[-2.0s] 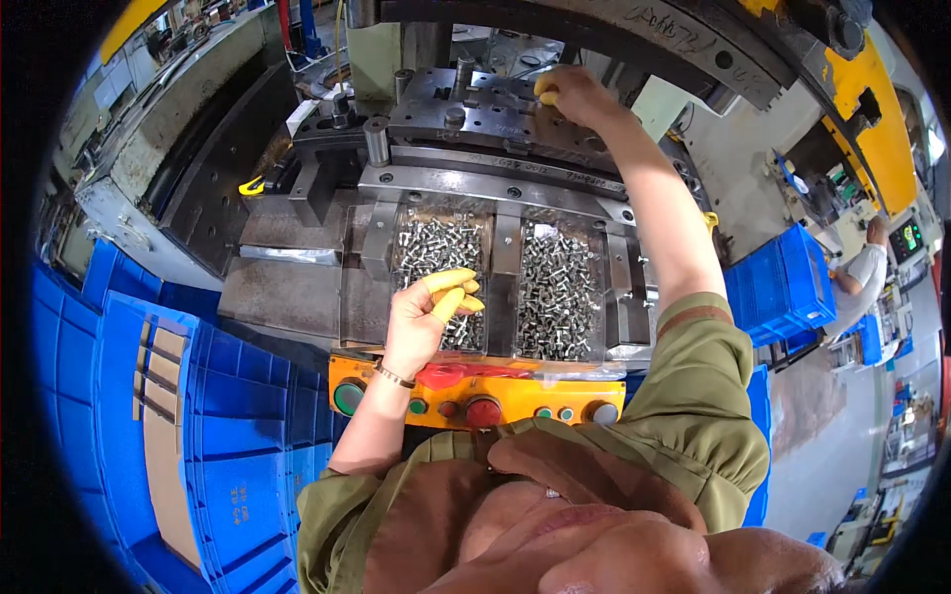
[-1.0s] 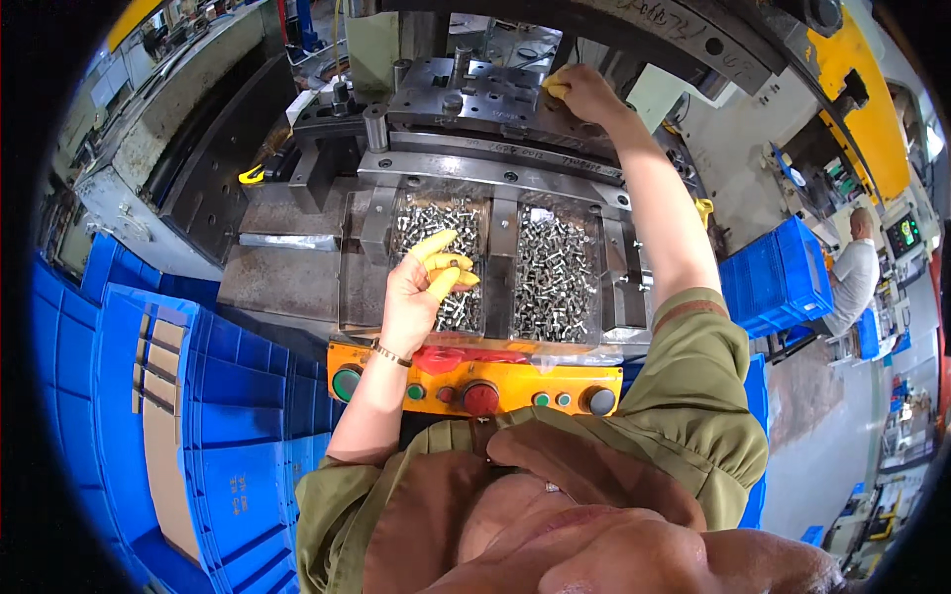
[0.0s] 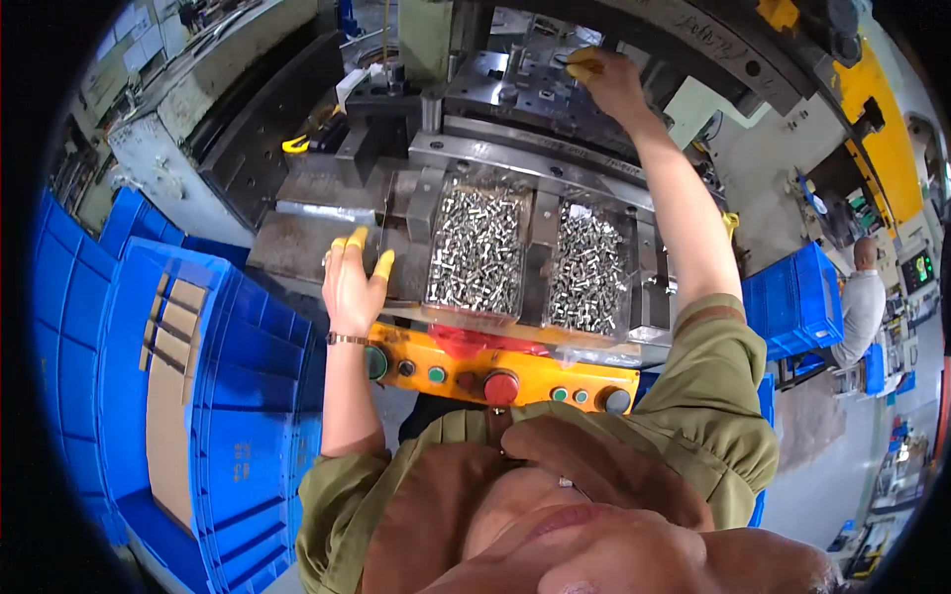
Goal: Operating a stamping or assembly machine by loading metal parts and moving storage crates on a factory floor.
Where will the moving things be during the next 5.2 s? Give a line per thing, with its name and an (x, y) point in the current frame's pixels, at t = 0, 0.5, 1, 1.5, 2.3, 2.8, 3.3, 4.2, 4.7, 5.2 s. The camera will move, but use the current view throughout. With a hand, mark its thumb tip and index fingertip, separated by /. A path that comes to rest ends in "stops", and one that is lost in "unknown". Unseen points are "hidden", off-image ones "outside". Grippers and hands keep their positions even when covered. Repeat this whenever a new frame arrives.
bent metal strip bracket: (377, 238) (370, 227) (331, 221) (337, 267) (565, 81) (567, 87) (563, 86) (551, 100) stops
left hand: (376, 259)/(361, 235) (357, 271)/(357, 256) (346, 279)/(340, 259) (399, 279)/(402, 260) (491, 82)/(480, 48) (509, 69)/(505, 59) (513, 80)/(504, 76) (341, 354)/(319, 336) (364, 355)/(346, 340) (340, 348)/(320, 338)
right hand: (572, 71)/(569, 64) (555, 73)/(549, 68) (552, 73)/(547, 69) (502, 199)/(473, 175) (643, 121)/(643, 93) (635, 112)/(635, 94) (624, 114)/(626, 110) (678, 375)/(687, 363) (603, 395)/(632, 376) (630, 392)/(644, 370)

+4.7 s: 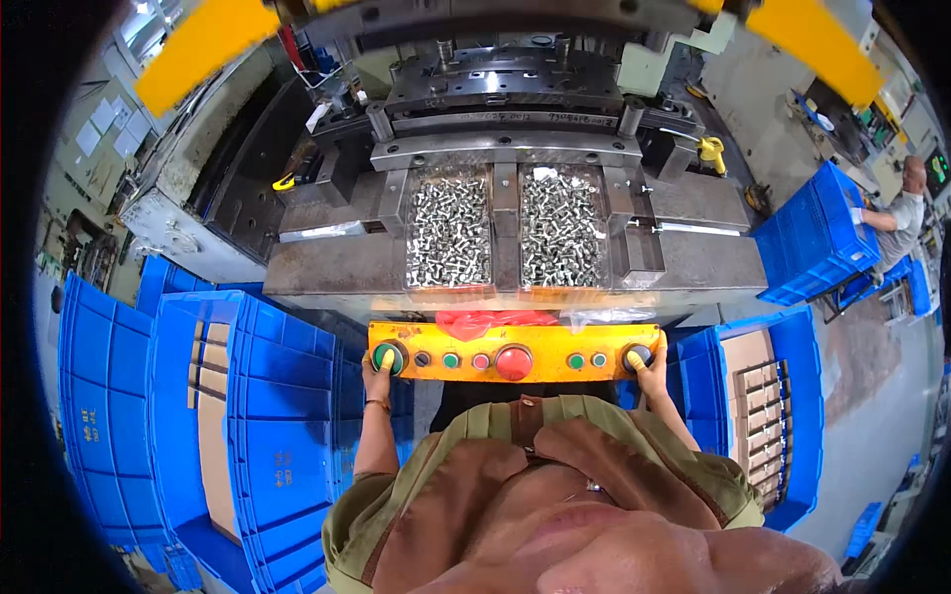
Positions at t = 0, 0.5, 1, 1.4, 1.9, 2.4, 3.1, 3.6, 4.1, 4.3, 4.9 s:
bent metal strip bracket: (504, 79) (504, 79) (502, 72) (507, 31) (561, 256) (576, 297) (699, 232) (649, 230) hidden hidden hidden
left hand: (390, 358)/(373, 348) (363, 354)/(345, 348) (419, 71)/(410, 65) (436, 51)/(435, 61) (495, 230)/(495, 168) (550, 339)/(555, 295) (556, 280)/(557, 222) (451, 285)/(447, 246) (275, 388)/(252, 371) (217, 432)/(199, 424) (220, 360)/(210, 366)
right hand: (630, 358)/(658, 333) (654, 349)/(664, 323) (578, 64)/(587, 64) (582, 39)/(579, 39) (654, 232)/(681, 197) (649, 275)/(656, 265) (701, 263)/(708, 261) (661, 266)/(668, 256) (647, 254)/(638, 229) (605, 252)/(590, 231) (619, 247)/(606, 227)

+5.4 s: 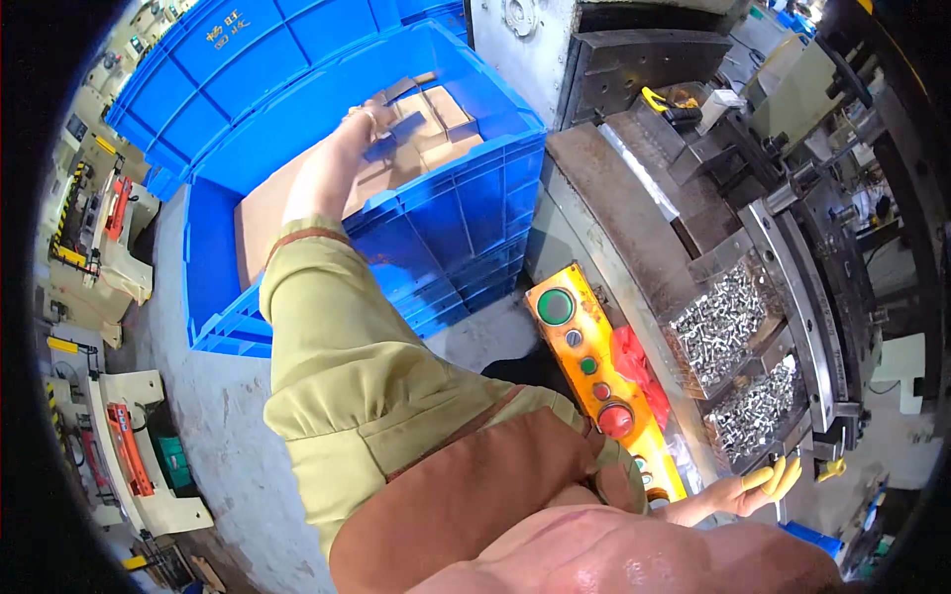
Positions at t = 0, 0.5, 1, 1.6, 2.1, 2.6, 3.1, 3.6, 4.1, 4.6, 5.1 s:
bent metal strip bracket: (380, 126) (380, 51) (622, 181) (617, 182) (613, 167) (605, 120) (571, 218) (538, 226) (558, 215) (539, 209) (529, 211)
bent metal strip bracket: (389, 123) (390, 59) (665, 206) (648, 218) stops
small silver rivets: hidden hidden hidden hidden hidden (783, 381) (803, 376) (823, 370) (845, 364) (868, 328) hidden
left hand: (390, 124)/(384, 119) (362, 98)/(365, 36) (596, 223)/(636, 182) (631, 208)/(638, 170) (606, 178)/(604, 168) (582, 129)/(586, 118) (538, 243)/(549, 238) (503, 254)/(513, 252) (537, 246)/(548, 238) (527, 228)/(536, 220) (517, 233)/(525, 222)
right hand: (773, 470)/(783, 456) (768, 475)/(779, 462) (752, 528)/(766, 519) (765, 521)/(778, 515) (759, 387)/(764, 379) (773, 394)/(777, 387) (772, 367)/(776, 358) (825, 376)/(827, 362) (861, 362)/(861, 345) (876, 320)/(874, 313) (869, 289)/(870, 279)

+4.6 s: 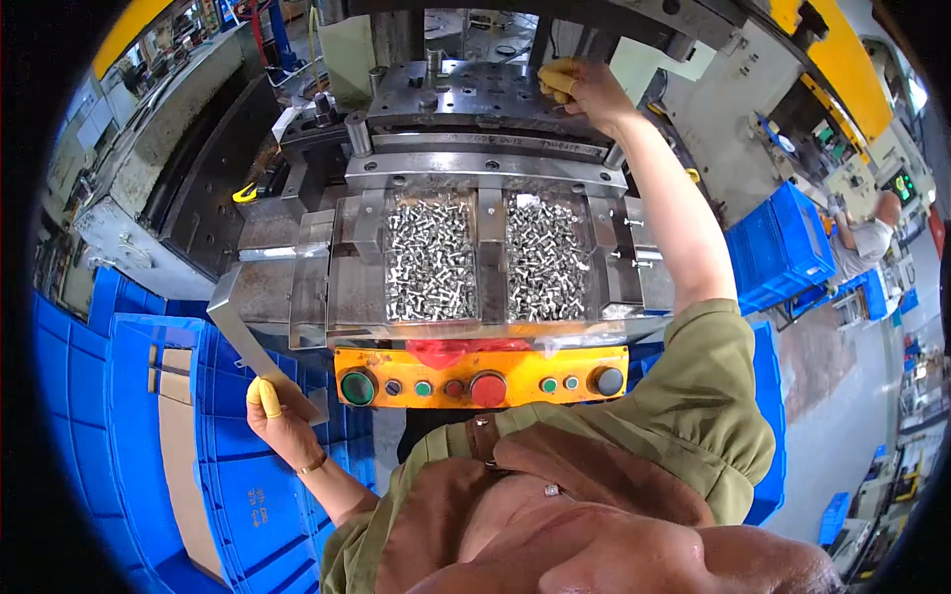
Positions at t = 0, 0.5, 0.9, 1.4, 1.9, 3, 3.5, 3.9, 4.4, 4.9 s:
bent metal strip bracket: (260, 364) (259, 371) (259, 372) (257, 383) (261, 382) (254, 374) (252, 367) (250, 373) (261, 356) (485, 192)
left hand: (262, 388)/(262, 375) (263, 397)/(260, 384) (262, 397)/(259, 384) (259, 405)/(257, 392) (261, 413)/(258, 403) (256, 391)/(255, 383) (256, 389)/(255, 379) (254, 398)/(252, 388) (251, 380)/(249, 368) (434, 205)/(433, 200)
right hand: (547, 79)/(541, 78) (530, 67)/(524, 61) (531, 71)/(520, 64) (532, 58)/(516, 50) (495, 58)/(485, 54) (477, 62)/(472, 58) (473, 69)/(468, 65) (473, 67)/(468, 64) (481, 78)/(485, 59) (561, 196)/(544, 160)

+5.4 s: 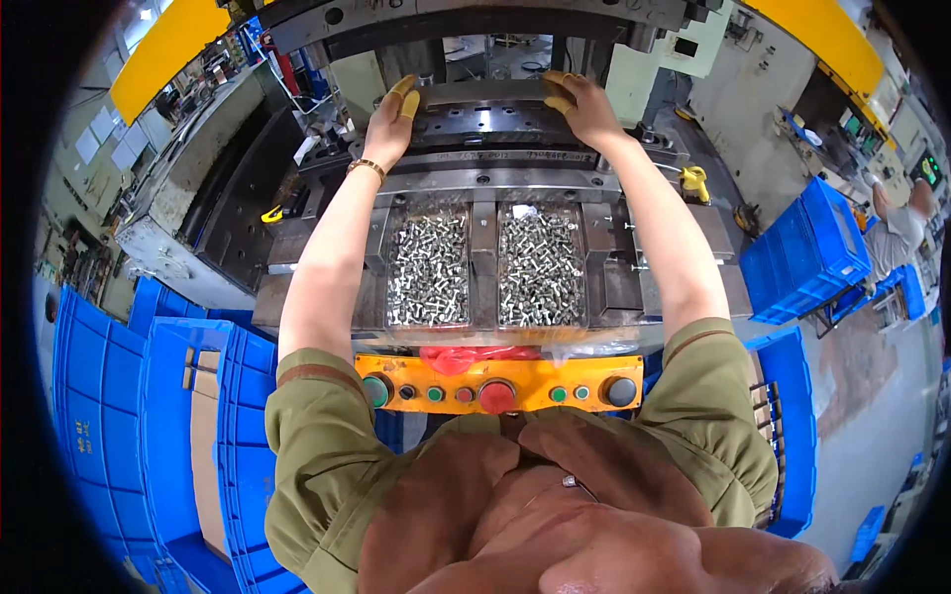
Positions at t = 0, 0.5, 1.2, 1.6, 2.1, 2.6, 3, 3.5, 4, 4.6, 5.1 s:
bent metal strip bracket: (484, 92) (488, 96) (490, 97) (487, 97) (499, 113) (499, 113) (499, 113) (499, 113) (486, 99) (484, 100) (526, 179)
left hand: (416, 102)/(415, 81) (423, 98)/(421, 96) (436, 102)/(424, 109) (435, 99)/(429, 94) (288, 395)/(272, 383) (355, 378)/(355, 372) (357, 381)/(354, 376) (313, 383)/(294, 374) (424, 106)/(414, 102) (422, 106)/(398, 112) (464, 163)/(438, 122)
right hand: (555, 97)/(551, 77) (552, 103)/(546, 90) (545, 106)/(544, 101) (549, 101)/(548, 91) (694, 356)/(702, 341) (612, 388)/(632, 369) (608, 390)/(625, 371) (656, 356)/(657, 343) (549, 98)/(567, 100) (547, 104)/(564, 113) (630, 123)/(627, 105)

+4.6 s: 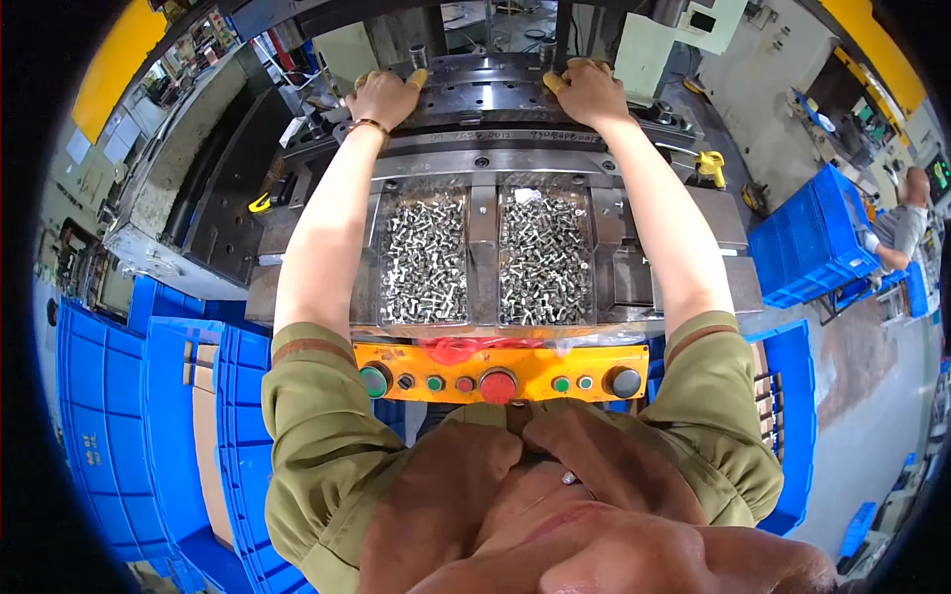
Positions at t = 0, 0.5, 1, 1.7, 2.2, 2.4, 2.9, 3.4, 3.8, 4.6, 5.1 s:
bent metal strip bracket: (483, 73) (530, 166) (642, 240) (688, 247) (674, 250) (674, 250) (674, 250) hidden hidden hidden hidden
small silver rivets: hidden hidden hidden hidden (444, 260) (427, 252) (438, 254) (436, 259) hidden hidden (415, 243)
left hand: (414, 81)/(389, 88) (457, 153)/(426, 106) (592, 347)/(622, 350) (428, 273)/(431, 255) (437, 257)/(439, 249) (419, 254)/(425, 240) (430, 260)/(431, 242) (431, 262)/(431, 247) (431, 243)/(437, 238) (401, 245)/(406, 234) (406, 251)/(417, 233)
right hand: (554, 77)/(572, 88) (650, 106)/(647, 85) (633, 260)/(631, 250) (681, 235)/(685, 230) (553, 288)/(550, 277) (559, 289)/(554, 276) (543, 97)/(544, 88) (526, 60)/(522, 56) (528, 48)/(524, 41) (419, 258)/(401, 249) (465, 50)/(458, 44)

